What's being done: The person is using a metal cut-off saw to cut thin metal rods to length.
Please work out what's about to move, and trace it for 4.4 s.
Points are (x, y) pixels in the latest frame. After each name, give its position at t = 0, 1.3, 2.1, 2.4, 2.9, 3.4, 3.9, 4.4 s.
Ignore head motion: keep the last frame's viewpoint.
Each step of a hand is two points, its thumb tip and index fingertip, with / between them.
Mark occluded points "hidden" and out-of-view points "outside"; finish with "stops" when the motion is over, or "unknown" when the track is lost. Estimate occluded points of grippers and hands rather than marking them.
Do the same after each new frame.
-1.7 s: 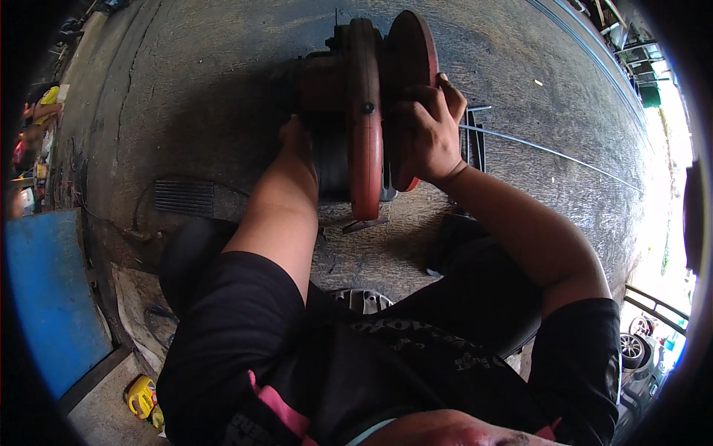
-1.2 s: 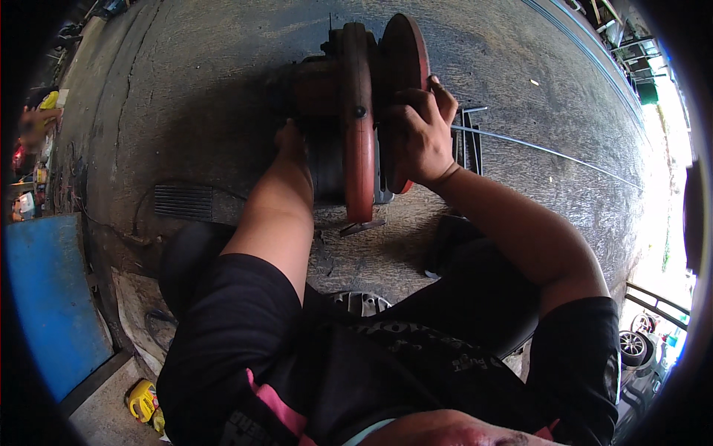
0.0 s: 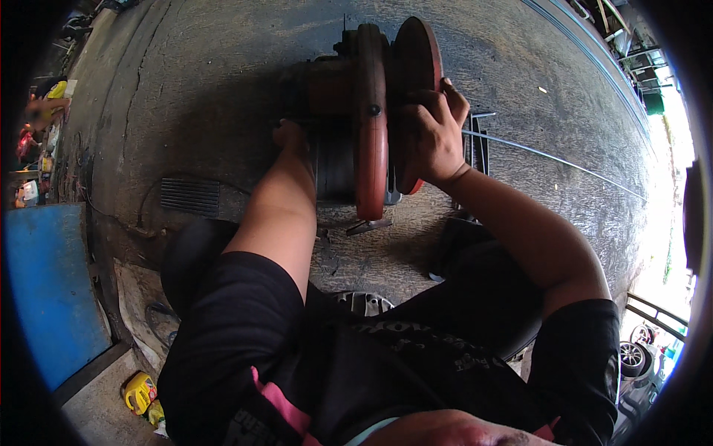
red metal cut-off saw: (373, 103) (368, 35) stops
short metal rod: hidden (323, 106) (334, 91) (301, 92) (259, 127) (271, 153) (268, 143) (268, 143)
left hand: (281, 118)/(286, 123) (259, 110)/(262, 108) (259, 112)/(272, 106) (292, 107)/(285, 105) (250, 126)/(245, 124) (267, 150)/(257, 147) (292, 159)/(290, 170) (365, 204)/(366, 212)
right hand: (417, 129)/(403, 112) outside (356, 106)/(342, 116) (322, 99)/(307, 107) (252, 167)/(252, 184) (276, 180)/(285, 189) (304, 182)/(314, 176) (383, 228)/(386, 212)

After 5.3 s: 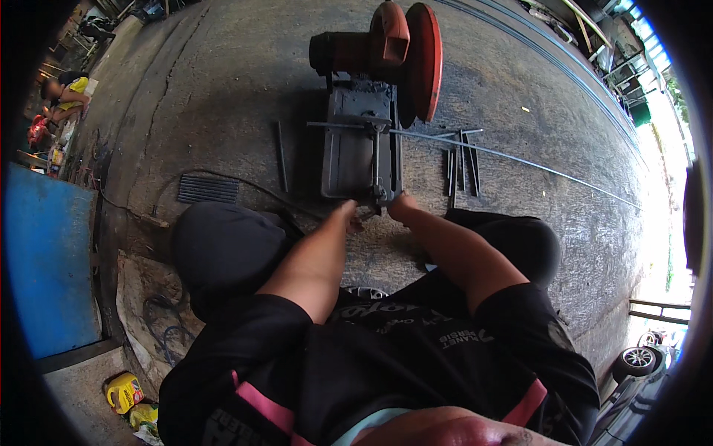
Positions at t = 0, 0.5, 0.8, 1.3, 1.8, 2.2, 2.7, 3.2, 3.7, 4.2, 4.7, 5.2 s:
left hand: (358, 202)/(357, 211) (333, 201)/(340, 202) (353, 195)/(362, 196) (354, 199)/(365, 204) (347, 195)/(360, 204) (339, 204)/(347, 206) (361, 203)/(367, 209) (355, 200)/(362, 199) (352, 198)/(361, 197) (351, 201)/(357, 202) stops
right hand: (389, 202)/(395, 198) (395, 226)/(399, 221) (384, 221)/(385, 216) (379, 217)/(377, 212) (385, 213)/(377, 210) (407, 223)/(405, 221) (378, 216)/(372, 209) (389, 220)/(388, 217) (396, 209)/(392, 206) (395, 215)/(388, 213) (390, 211)/(385, 208) (383, 210)/(377, 206)

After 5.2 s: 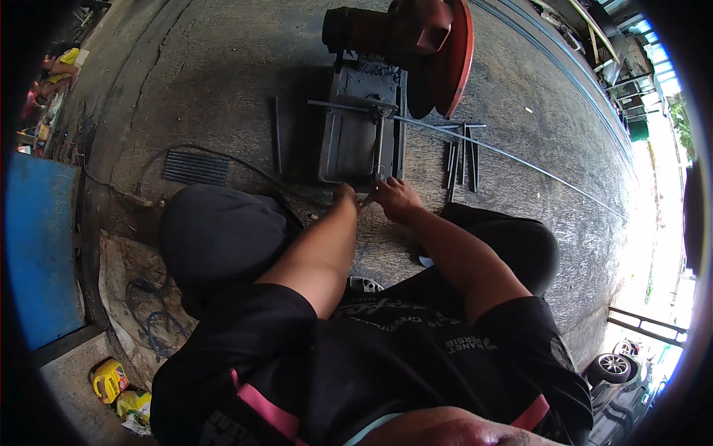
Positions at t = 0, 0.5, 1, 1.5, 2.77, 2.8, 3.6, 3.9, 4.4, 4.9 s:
left hand: (347, 186)/(352, 188) (349, 187)/(356, 189) (356, 188)/(364, 192) (354, 185)/(362, 192) (359, 182)/(370, 190) (360, 181)/(372, 189) (343, 187)/(347, 189) (356, 191)/(363, 199) (354, 191)/(363, 194) (352, 183)/(362, 185)
right hand: (383, 200)/(377, 195) (382, 204)/(369, 197) (389, 208)/(379, 203) (391, 203)/(384, 192) (385, 206)/(369, 195) (384, 207)/(367, 197) (398, 205)/(393, 203) (390, 205)/(386, 199) (391, 202)/(384, 193) (397, 210)/(392, 202)

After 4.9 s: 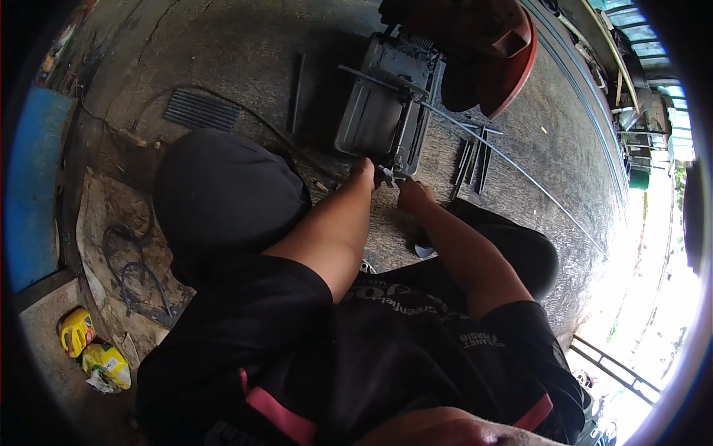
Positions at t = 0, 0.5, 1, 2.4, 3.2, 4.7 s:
vise screw with T-handle: (390, 177) (387, 177) (384, 179) (380, 180) (379, 184) (372, 201)
small flat metal wrench: hidden hidden hidden (376, 115) (366, 127) (364, 182)
left hand: (363, 158)/(373, 162) (386, 157)/(386, 169) (380, 167)/(381, 176) (380, 126)/(371, 127) (367, 136)/(354, 134) (363, 189)/(364, 185)
right hand: (405, 195)/(401, 185) (417, 154)/(411, 145) (415, 154)/(403, 141) (387, 139)/(384, 142) (392, 129)/(397, 132) (390, 130)/(393, 138)

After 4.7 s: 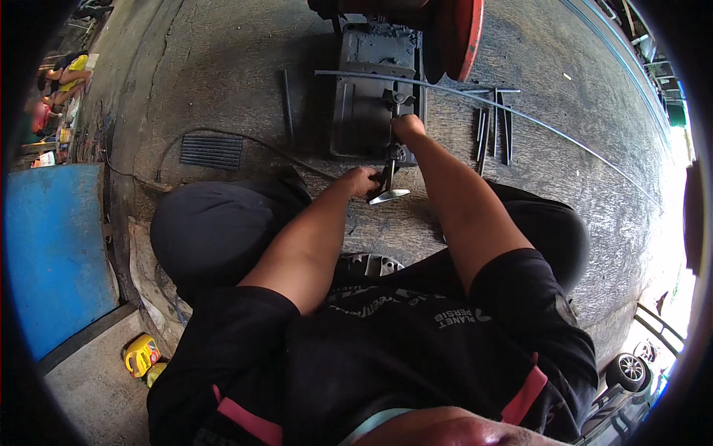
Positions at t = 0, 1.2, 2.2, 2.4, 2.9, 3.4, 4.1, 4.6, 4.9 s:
left hand: (377, 187)/(378, 182) (383, 180)/(387, 178) (385, 166)/(386, 162) (383, 161)/(384, 161) (374, 163)/(373, 161) (373, 158)/(374, 156) (381, 173)/(382, 188) (383, 170)/(392, 172) (352, 169)/(362, 172)
right hand: (391, 120)/(398, 126) (389, 120)/(399, 127) (391, 124)/(396, 131) (387, 124)/(399, 129) (389, 122)/(399, 130) (389, 121)/(397, 128) (393, 123)/(403, 135) (400, 187)/(398, 175) (416, 190)/(408, 178)

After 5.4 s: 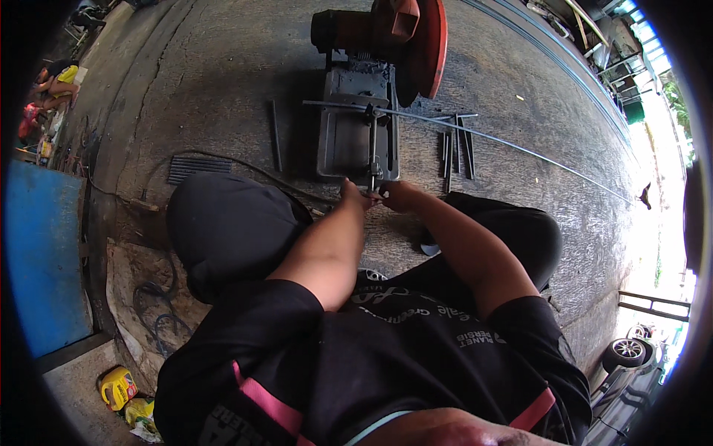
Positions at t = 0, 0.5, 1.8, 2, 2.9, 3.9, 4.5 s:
left hand: (347, 178)/(362, 181) (344, 185)/(350, 194) (341, 181)/(353, 184) (341, 182)/(350, 186) (365, 187)/(379, 196) (361, 176)/(370, 182) (357, 180)/(367, 179)
right hand: (385, 202)/(384, 195) (389, 194)/(388, 187) (388, 196)/(385, 189) (379, 214)/(377, 198) (386, 148)/(387, 148) (387, 200)/(385, 195) (371, 196)/(366, 188)

